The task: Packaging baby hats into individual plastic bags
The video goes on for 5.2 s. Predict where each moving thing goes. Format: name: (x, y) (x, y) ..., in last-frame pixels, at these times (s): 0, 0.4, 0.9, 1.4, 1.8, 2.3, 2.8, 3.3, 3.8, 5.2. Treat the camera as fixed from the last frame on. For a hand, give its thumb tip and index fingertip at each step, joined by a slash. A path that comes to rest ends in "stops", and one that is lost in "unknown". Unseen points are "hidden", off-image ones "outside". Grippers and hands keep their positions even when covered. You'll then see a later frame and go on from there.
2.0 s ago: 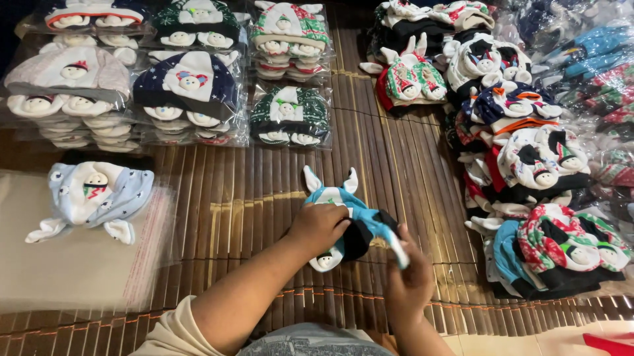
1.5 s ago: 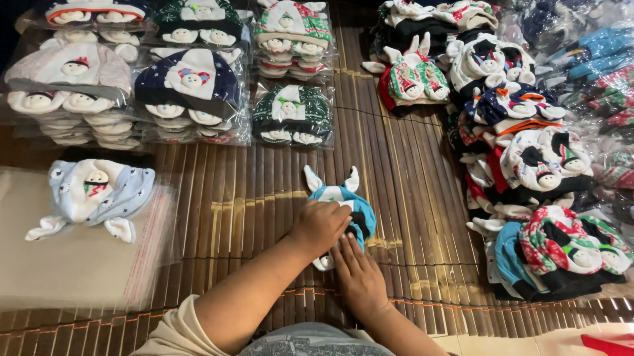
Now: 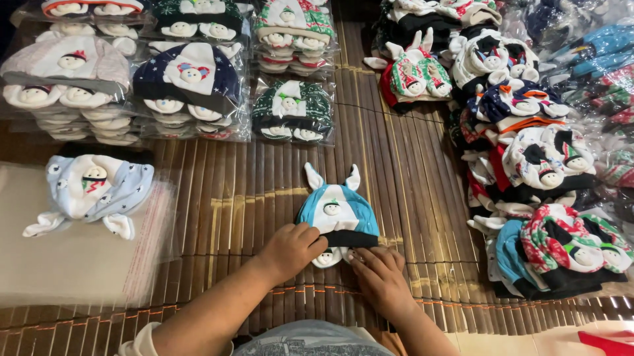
turquoise and white baby hat with matching booties: (338, 218) (335, 217) (338, 217) (335, 215) (335, 220) (330, 218) (322, 213) (311, 214) (318, 222) (329, 218)
left hand: (318, 247)/(321, 242) (311, 246)/(315, 243) (335, 222)/(338, 196) (329, 217)/(327, 188) (311, 216)/(305, 187) (303, 212)/(295, 208) (292, 207)/(291, 203) (254, 213)/(250, 203) (148, 262)/(136, 250) (149, 235)/(131, 222)
right hand: (354, 276)/(350, 255) (368, 252)/(368, 241) (350, 229)/(347, 208) (345, 219)/(349, 192) (358, 218)/(366, 195) (352, 213)/(357, 204) (327, 219)/(329, 194) (324, 230)/(325, 202) (323, 222)/(326, 200) (200, 214)/(191, 215)

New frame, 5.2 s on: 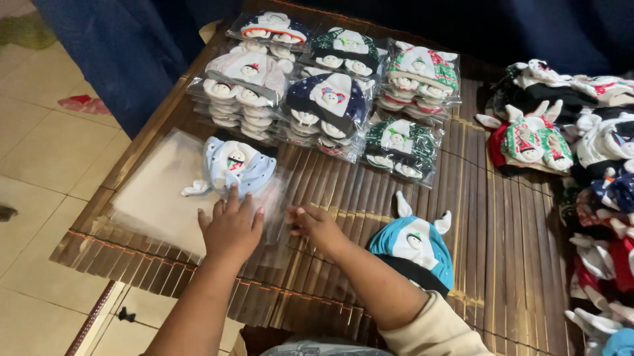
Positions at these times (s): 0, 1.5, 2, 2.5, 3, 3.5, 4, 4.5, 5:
turquoise and white baby hat with matching booties: (412, 249) (417, 257) (442, 263) (443, 263) (438, 255) (440, 251) (441, 257) (472, 265) (432, 295)
clear plastic bag: (213, 213) (312, 224) (336, 223) (337, 223) (337, 223) (337, 223) (334, 224) (343, 222) (355, 215)
left hand: (259, 213)/(248, 198) (350, 249)/(338, 216) (391, 269)/(418, 261) (429, 283)/(436, 282) (437, 294)/(449, 290) (439, 282)/(442, 273) (385, 264)/(371, 239) (371, 252)/(374, 237) (374, 247)/(375, 245)
right hand: (299, 209)/(290, 208) (434, 272)/(452, 261) (455, 268)/(471, 256) (447, 270)/(476, 273) (445, 273)/(472, 259) (441, 289)/(456, 260) (448, 291)/(468, 270) (480, 299)/(502, 277) (461, 334)/(468, 299)

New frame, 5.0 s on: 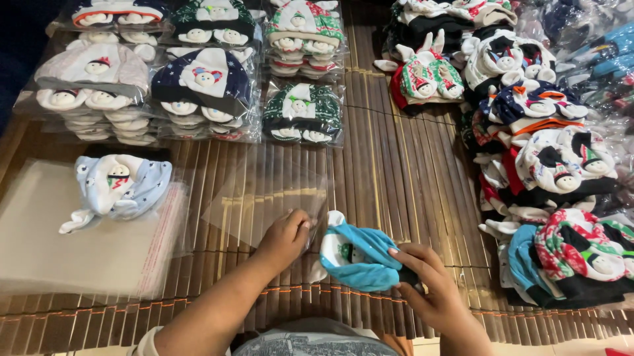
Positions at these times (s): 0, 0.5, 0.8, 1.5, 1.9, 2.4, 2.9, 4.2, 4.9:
turquoise and white baby hat with matching booties: (363, 257) (390, 245) (391, 246) (362, 244) (366, 235) (364, 231) (354, 236) (348, 243) (356, 240)
clear plastic bag: (267, 203) (265, 203) (264, 201) (271, 198) (271, 199) (271, 200) (269, 200) (295, 198) (307, 199)
left hand: (305, 226)/(306, 223) (308, 226)/(311, 211) (308, 228)/(312, 212) (317, 237)/(319, 204) (317, 239)/(320, 202) (309, 244)/(315, 203) (301, 235)/(304, 212) (339, 234)/(343, 209) (347, 238)/(356, 212)
right hand: (393, 285)/(391, 252) (415, 273)/(415, 242) (415, 274)/(416, 242) (392, 263)/(385, 233) (392, 249)/(391, 223) (383, 245)/(389, 223) (375, 260)/(378, 236) (361, 274)/(361, 244) (367, 276)/(366, 250)

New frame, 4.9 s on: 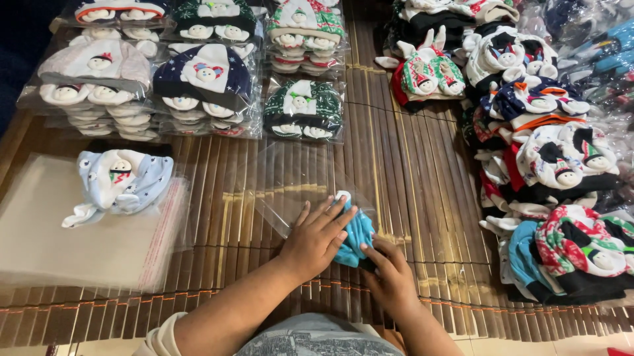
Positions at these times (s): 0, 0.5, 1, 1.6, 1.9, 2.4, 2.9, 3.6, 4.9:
turquoise and white baby hat with matching booties: (354, 237) (351, 218) (336, 210) (332, 210) (333, 211) (319, 207) (307, 190) (308, 192) (332, 218)
clear plastic bag: (305, 196) (314, 196) (310, 201) (312, 203) (313, 204) (309, 199) (304, 200) (307, 208) (329, 234)
left hand: (345, 235)/(354, 209) (353, 247)/(366, 221) (354, 245)/(363, 216) (354, 250)/(366, 221) (356, 256)/(370, 232) (355, 259)/(368, 237) (352, 256)/(365, 234) (288, 222)/(275, 195) (289, 212)/(281, 188)
right hand: (365, 272)/(364, 247) (359, 256)/(372, 232) (347, 247)/(355, 230) (341, 259)/(355, 232) (346, 267)/(346, 246) (313, 244)/(313, 222) (301, 216)/(293, 194) (349, 299)/(336, 288) (385, 205)/(384, 202)

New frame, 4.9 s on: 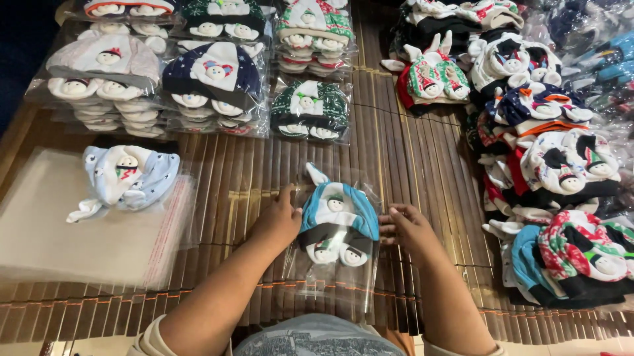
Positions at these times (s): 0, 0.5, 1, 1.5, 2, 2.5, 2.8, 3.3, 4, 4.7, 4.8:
left hand: (296, 212)/(289, 188) (296, 214)/(294, 188) (297, 215)/(295, 189) (300, 209)/(294, 183) (324, 284)/(330, 232) (316, 244)/(313, 231) (317, 242)/(318, 238) (318, 246)/(320, 243) (338, 235)/(344, 191) (348, 239)/(350, 200) (348, 285)/(360, 239)
right hand: (392, 208)/(390, 205) (380, 191)/(384, 186) (379, 184)/(386, 181) (389, 185)/(395, 176) (370, 256)/(372, 230) (372, 247)/(374, 236) (369, 249)/(369, 238) (371, 255)/(373, 249) (342, 231)/(350, 199) (375, 217)/(371, 190) (398, 220)/(388, 200)

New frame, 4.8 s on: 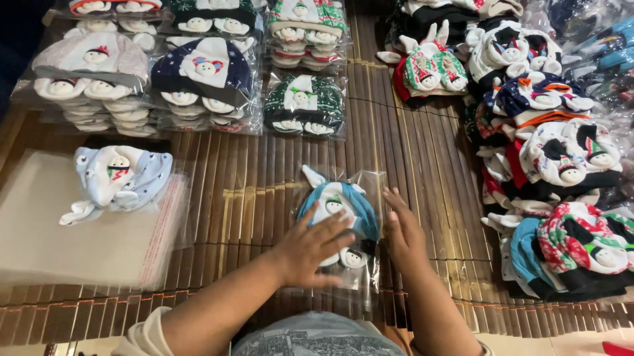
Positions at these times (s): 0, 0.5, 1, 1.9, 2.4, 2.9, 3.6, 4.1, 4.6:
turquoise and white baby hat with matching booties: (339, 216) (336, 219) (335, 191) (335, 198) (335, 198) (336, 200) (328, 182) (326, 186) (332, 182)
clear plastic bag: (341, 229) (339, 233) (336, 202) (336, 207) (336, 205) (336, 207) (332, 204) (329, 207) (334, 203)
left hand: (343, 283)/(355, 236) (329, 285)/(337, 265) (347, 232)/(351, 217) (328, 240)/(328, 234) (328, 237)/(327, 238) (332, 266)/(331, 256) (332, 274)/(331, 273) (311, 278)/(314, 274) (286, 191)/(278, 175)
right hand: (393, 215)/(382, 195) (397, 252)/(385, 247) (378, 261)/(370, 253) (355, 276)/(350, 252) (361, 285)/(346, 256) (336, 268)/(334, 243) (316, 213)/(320, 186) (350, 307)/(343, 286) (378, 194)/(381, 199)

